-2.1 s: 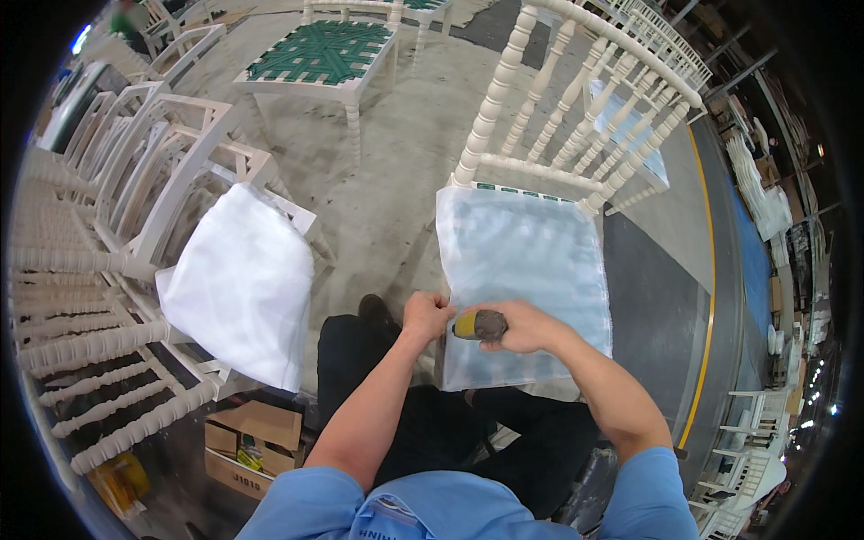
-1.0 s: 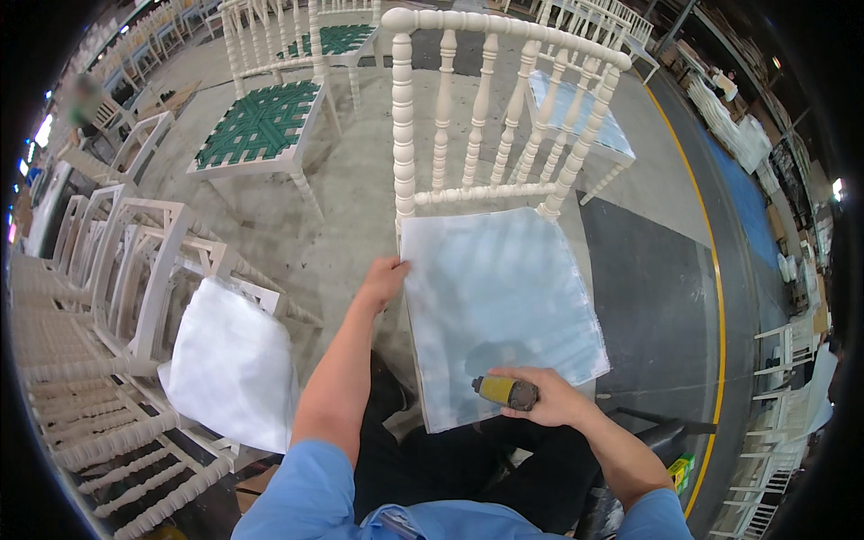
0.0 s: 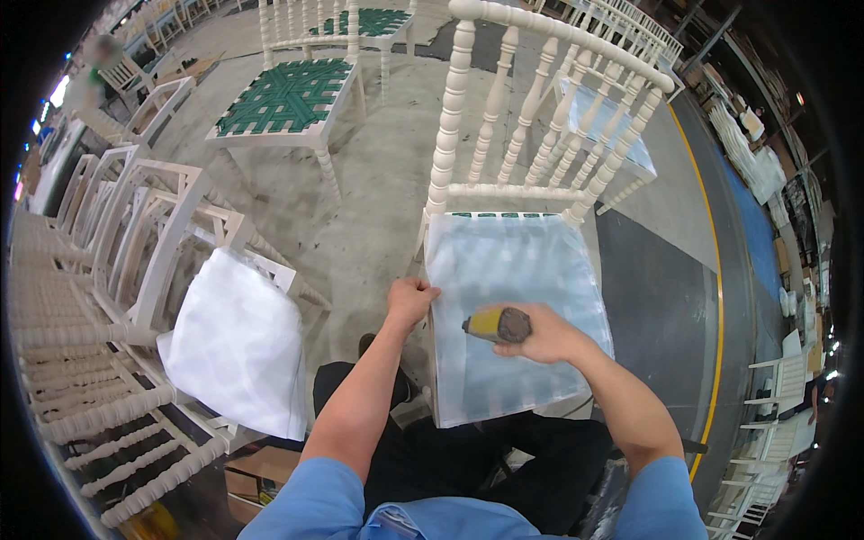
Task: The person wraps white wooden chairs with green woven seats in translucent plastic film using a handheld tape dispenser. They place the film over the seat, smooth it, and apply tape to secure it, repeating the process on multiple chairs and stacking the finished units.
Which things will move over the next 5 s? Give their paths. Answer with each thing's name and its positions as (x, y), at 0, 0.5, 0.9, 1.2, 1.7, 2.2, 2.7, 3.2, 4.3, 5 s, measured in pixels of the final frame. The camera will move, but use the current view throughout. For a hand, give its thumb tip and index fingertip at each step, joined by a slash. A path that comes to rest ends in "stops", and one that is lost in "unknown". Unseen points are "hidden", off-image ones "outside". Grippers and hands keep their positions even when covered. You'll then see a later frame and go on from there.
yellow and grey staple gun: (498, 324) (458, 296) (467, 305) (514, 330) (517, 300) (470, 247) (451, 247) (519, 286) (530, 302) (530, 302)
translucent white seat sheet: (516, 297) (513, 322) (519, 304) (523, 305) (517, 288) (511, 318) (508, 319) (497, 324) stops
left hand: (438, 290)/(430, 294) (438, 292)/(432, 292) (439, 273)/(428, 279) (451, 229)/(447, 238) (439, 247)/(427, 253) (439, 246)/(436, 249) stops
right hand: (496, 351)/(483, 313) (467, 323)/(453, 295) (471, 330)/(454, 298) (509, 354)/(497, 312) (512, 329)/(503, 289) (468, 275)/(471, 258) (455, 275)/(454, 255) (505, 285)/(504, 282) (459, 238)/(443, 231) (454, 243)/(442, 234)

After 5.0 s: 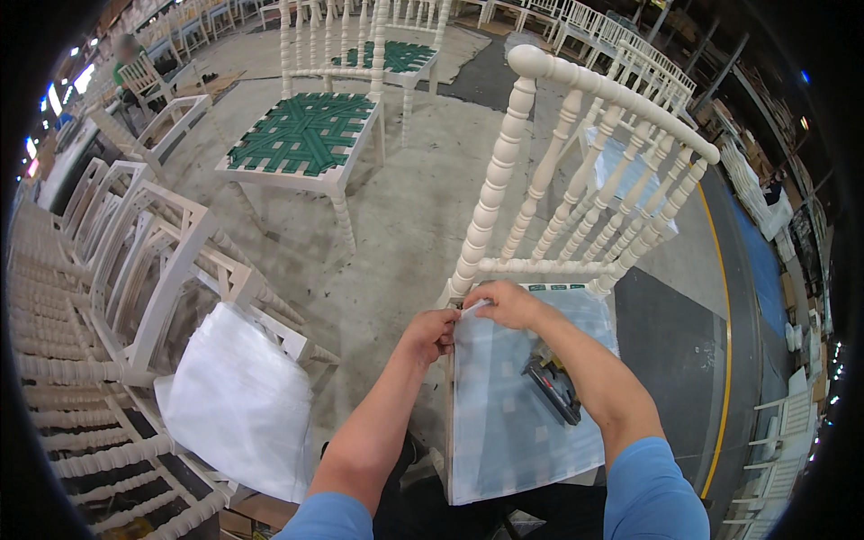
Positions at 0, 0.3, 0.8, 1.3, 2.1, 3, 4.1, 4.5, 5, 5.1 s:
yellow and grey staple gun: (552, 383) (552, 383) (552, 383) (556, 378) (560, 370) (488, 304) (708, 401) outside outside outside
white chair with covered seat: (540, 286) (540, 286) (540, 286) (540, 286) (540, 286) (540, 286) (538, 311) (575, 340) (615, 367) (615, 367)
translucent white seat sheet: (516, 397) (516, 396) (513, 397) (524, 401) (525, 399) (529, 396) (529, 399) (552, 412) (595, 443) (595, 443)
left hand: (458, 312)/(456, 316) (462, 318)/(454, 305) (456, 312)/(451, 312) (451, 314)/(446, 314) (456, 307)/(440, 303) (454, 306)/(446, 300) (466, 330)/(458, 311) (464, 411)/(445, 373) (486, 407)/(481, 382) (570, 337)/(555, 303)
right hand: (475, 316)/(464, 305) (475, 313)/(467, 305) (472, 297)/(476, 292) (466, 292)/(473, 289) (558, 378)/(568, 357) (482, 327)/(485, 313) (695, 393)/(696, 387) (659, 526)/(647, 526) (632, 536)/(648, 529) (598, 532)/(618, 518)

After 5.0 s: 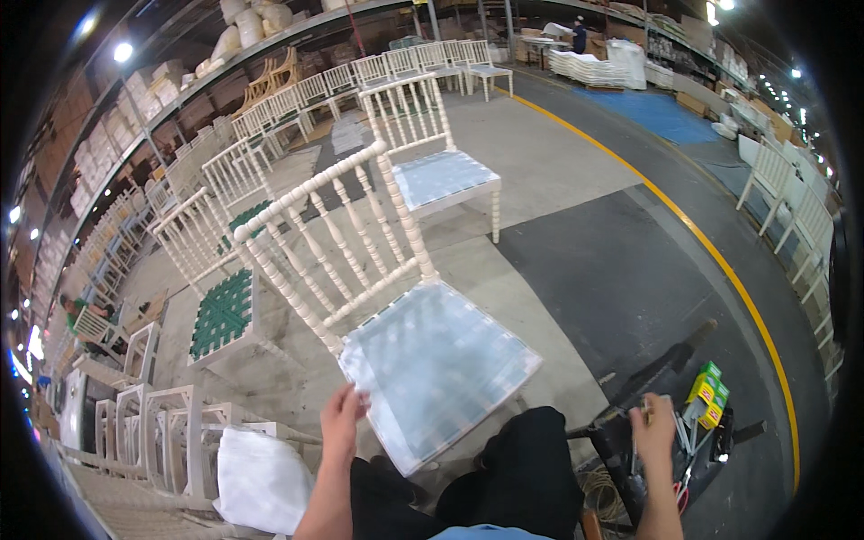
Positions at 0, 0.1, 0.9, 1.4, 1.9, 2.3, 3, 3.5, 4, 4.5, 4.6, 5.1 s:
yellow and grey staple gun: (640, 432) (666, 421) (666, 421) (666, 421) (666, 421) hidden hidden hidden hidden hidden hidden hidden
white chair with covered seat: (398, 317) (398, 317) (384, 238) (406, 242) (578, 95) (651, 107) (644, 137) (605, 98) (553, 65) (510, 48) (505, 47) (498, 48)
white chair with covered seat: (432, 162) (432, 162) (432, 162) (432, 162) (432, 162) (432, 162) (432, 162) (432, 156) (416, 125) (405, 84) (407, 81) (420, 73)
translucent white seat sheet: (435, 371) (435, 371) (426, 280) (458, 295) (577, 201) (664, 168) hidden hidden (566, 86) (516, 66) (511, 64) (504, 63)
left hand: (359, 384)/(360, 375) (343, 320)/(347, 309) (316, 196)/(331, 196) (348, 235)/(365, 240) (383, 306)/(385, 310) (374, 219)/(375, 244) (411, 65)/(408, 81) (409, 77)/(414, 84) (384, 60)/(383, 65) (378, 37)/(378, 40) (380, 39)/(382, 40) (397, 44)/(397, 45)
right hand: (635, 419)/(650, 400) (568, 436)/(580, 413) (396, 303)/(396, 302) (351, 182)/(356, 194) (664, 1)/(649, 3) (693, 25)/(692, 30) (706, 83)/(707, 90) (644, 48)/(645, 53) (582, 25)/(582, 29) (530, 25)/(530, 27) (524, 25)/(523, 27) (511, 28)/(510, 30)

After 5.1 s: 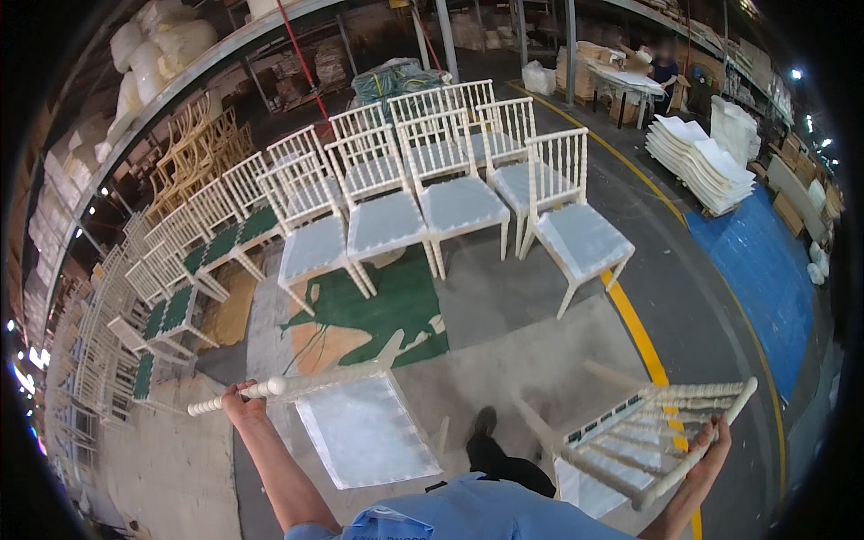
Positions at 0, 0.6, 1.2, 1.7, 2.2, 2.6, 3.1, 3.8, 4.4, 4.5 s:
white chair with covered seat: (628, 439) (598, 362) (514, 258) (483, 215) (463, 226) (463, 226) (463, 226) hidden hidden hidden
white chair with covered seat: (344, 412) (372, 299) (382, 272) (388, 268) (389, 267) (383, 270) (395, 265) (357, 293) hidden hidden
translucent white seat sheet: (610, 466) (585, 410) (524, 317) (493, 257) (489, 261) (489, 261) (489, 261) hidden hidden hidden
left hand: (229, 382)/(230, 386) (317, 218)/(320, 220) (351, 191)/(353, 195) (360, 194)/(360, 198) (408, 312)/(415, 332) (407, 315)/(417, 324) (438, 312)/(439, 326) (428, 511)/(438, 514) outside outside
right hand: (723, 412)/(714, 415) (672, 317)/(664, 324) (551, 194)/(547, 204) (483, 153)/(482, 160) (481, 181)/(480, 179) (376, 182)/(376, 178) (390, 183)/(386, 179) (347, 263)/(337, 250) (233, 457)/(233, 447) (209, 502)/(205, 494)

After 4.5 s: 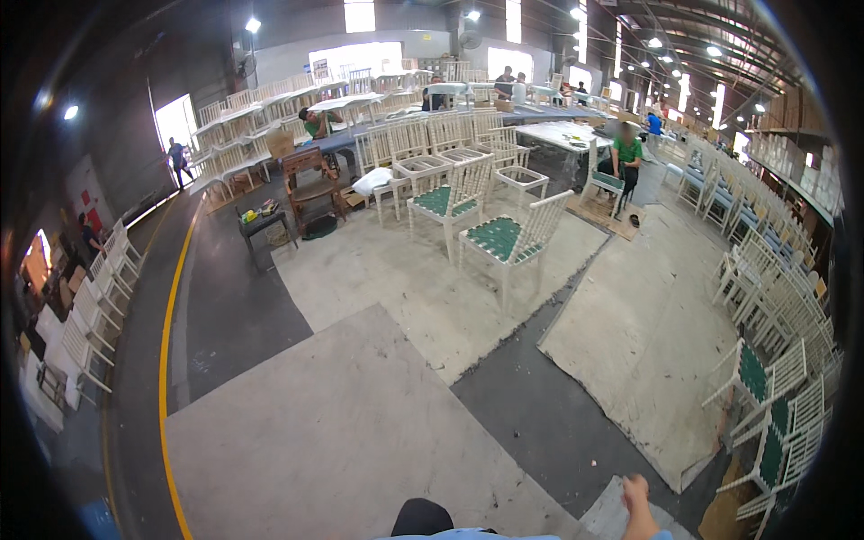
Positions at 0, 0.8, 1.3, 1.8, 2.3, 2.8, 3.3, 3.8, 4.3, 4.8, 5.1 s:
white chair with green woven seat: (513, 239) (513, 239) (481, 244) (444, 242) (410, 234) (360, 213) (320, 203) (312, 215) (312, 236) (317, 229) (320, 223)
left hand: outside (321, 268)/(316, 274) (330, 296)/(330, 307) (251, 233)/(252, 237) (295, 207)/(290, 214) (304, 185)/(300, 189) (296, 180)/(295, 182) (315, 192)/(316, 195) (342, 221)/(348, 229) (334, 210)/(335, 217) (321, 210)/(330, 210)
right hand: (605, 480)/(613, 474) (517, 228)/(526, 237) (514, 220)/(518, 225) (466, 212)/(463, 215) (428, 203)/(425, 206) (345, 197)/(346, 198) (283, 189)/(286, 197) (270, 199)/(268, 198) (293, 224)/(287, 231) (288, 226)/(282, 234) (285, 228)/(282, 235)

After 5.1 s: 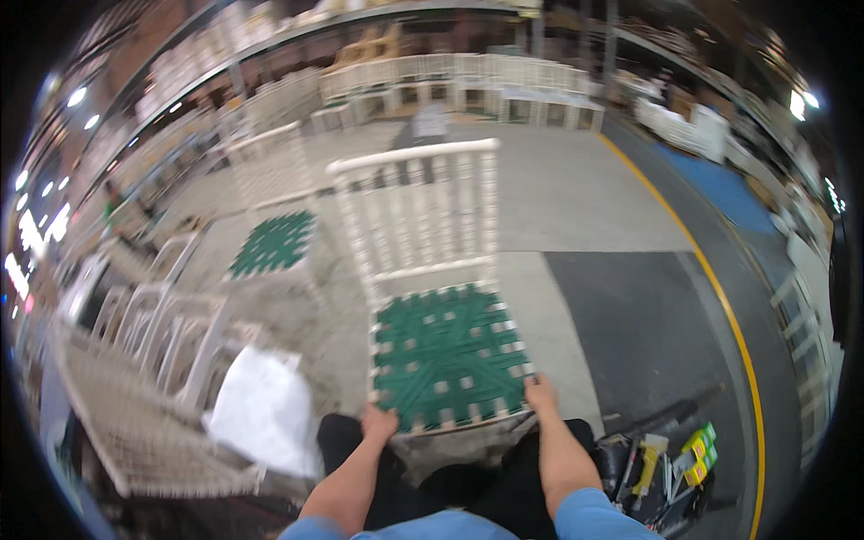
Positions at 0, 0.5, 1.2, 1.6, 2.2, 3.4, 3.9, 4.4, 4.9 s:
translucent white seat sheet: hidden (249, 409) (253, 409) (258, 409) (253, 413) (235, 386) (384, 451) (434, 449) (448, 362)
left hand: (399, 404)/(374, 397) (286, 422)/(272, 425) (272, 426)/(266, 428) (280, 433)/(272, 435) (280, 444)/(281, 448) (278, 462)/(277, 436) (257, 457)/(274, 458) (394, 476)/(392, 461) (335, 307)/(336, 309)
right hand: (529, 374)/(540, 366) (540, 383)/(555, 374) (531, 388)/(547, 371) (334, 396)/(335, 388) (290, 415)/(296, 410) (289, 302)/(288, 300) (517, 409)/(523, 413) (571, 418)/(575, 419) (597, 306)/(594, 302)

